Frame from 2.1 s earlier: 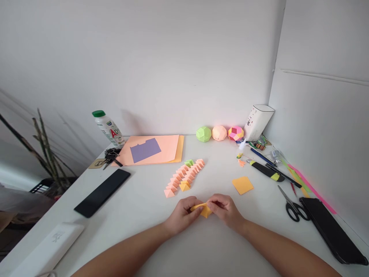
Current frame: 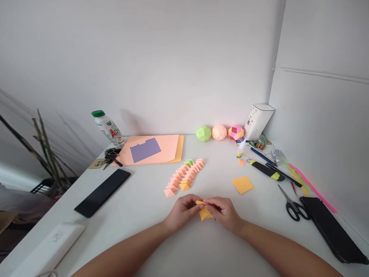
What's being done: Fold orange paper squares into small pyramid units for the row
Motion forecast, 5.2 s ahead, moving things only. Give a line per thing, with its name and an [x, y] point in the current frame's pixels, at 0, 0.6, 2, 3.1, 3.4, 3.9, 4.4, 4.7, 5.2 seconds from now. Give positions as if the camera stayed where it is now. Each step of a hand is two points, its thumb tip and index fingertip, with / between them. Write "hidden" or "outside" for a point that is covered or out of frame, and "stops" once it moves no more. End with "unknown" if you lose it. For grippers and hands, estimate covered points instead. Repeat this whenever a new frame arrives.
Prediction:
left hand: [203, 204]/[204, 204] [203, 204]/[202, 207] [200, 201]/[199, 206] [203, 207]/[201, 211] [202, 210]/[199, 211] [202, 206]/[199, 209] [197, 196]/[194, 201] [199, 198]/[197, 198] [198, 196]/[196, 196]
right hand: [207, 206]/[201, 203] [207, 206]/[202, 207] [206, 206]/[202, 209] [206, 209]/[206, 215] [209, 210]/[209, 214] [209, 209]/[211, 211] [213, 204]/[214, 207] [211, 203]/[214, 206] [212, 200]/[210, 203]

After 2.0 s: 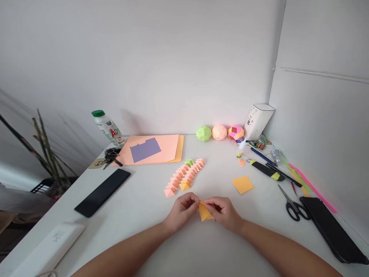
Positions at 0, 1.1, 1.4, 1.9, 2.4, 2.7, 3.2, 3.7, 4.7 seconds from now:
creased orange paper square: [204, 211] [205, 215] [204, 215] [204, 211] [205, 207] [204, 206] [205, 206] [201, 205] [203, 202]
left hand: [200, 201]/[199, 206] [203, 207]/[201, 211] [202, 210]/[199, 211] [202, 206]/[199, 209] [197, 196]/[194, 201] [199, 198]/[197, 198] [198, 196]/[196, 196] [198, 197]/[192, 196] [200, 204]/[204, 196]
right hand: [206, 206]/[202, 209] [206, 209]/[206, 215] [209, 210]/[209, 214] [209, 209]/[211, 211] [213, 204]/[214, 207] [211, 203]/[214, 206] [212, 200]/[210, 203] [207, 204]/[208, 206] [206, 206]/[205, 202]

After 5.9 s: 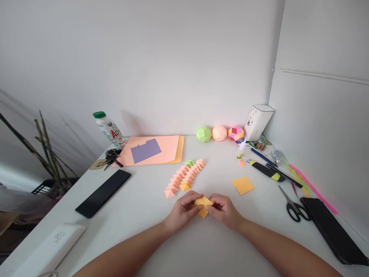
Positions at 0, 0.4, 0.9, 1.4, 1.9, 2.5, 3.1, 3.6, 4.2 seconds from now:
creased orange paper square: [204, 205] [203, 205] [203, 205] [204, 206] [204, 208] [205, 210] [204, 210] [204, 212] [204, 213]
left hand: [201, 207]/[205, 197] [202, 208]/[205, 199] [203, 206]/[204, 209] [203, 206]/[203, 212] [204, 205]/[209, 210] [205, 209]/[212, 206] [204, 208]/[212, 210] [204, 210]/[211, 214] [204, 209]/[209, 217]
right hand: [207, 207]/[213, 213] [208, 207]/[213, 213] [208, 206]/[213, 210] [208, 205]/[206, 204] [208, 205]/[208, 206] [208, 205]/[208, 208] [207, 206]/[213, 211] stops

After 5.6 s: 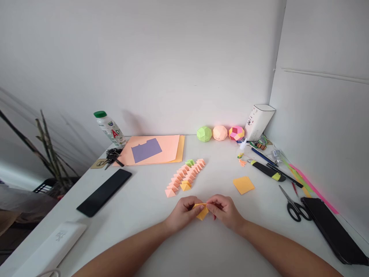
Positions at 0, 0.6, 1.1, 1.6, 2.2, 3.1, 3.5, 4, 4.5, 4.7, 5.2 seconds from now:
creased orange paper square: [202, 211] [202, 209] [202, 210] [202, 211] [202, 210] [201, 212] [201, 210] [203, 210] [205, 203] stops
left hand: [204, 205]/[204, 212] [203, 203]/[206, 207] [202, 204]/[202, 212] [203, 204]/[204, 208] [199, 202]/[194, 205] [201, 206]/[195, 211] [201, 206]/[199, 210] [200, 201]/[196, 206] [199, 198]/[201, 199] stops
right hand: [208, 205]/[207, 208] [209, 205]/[207, 207] [209, 204]/[208, 207] [207, 205]/[206, 208] [208, 203]/[208, 207] [211, 208]/[214, 210] [207, 206]/[209, 211] [211, 203]/[215, 207] [211, 198]/[212, 201] [209, 201]/[209, 201] [208, 201]/[204, 197]

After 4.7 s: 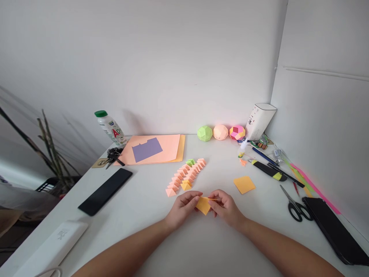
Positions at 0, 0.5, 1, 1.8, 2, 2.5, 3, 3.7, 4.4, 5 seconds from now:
left hand: [198, 197]/[202, 196] [200, 199]/[202, 196] [204, 204]/[206, 195] [201, 200]/[200, 193] [200, 199]/[200, 191] [203, 204]/[205, 199] stops

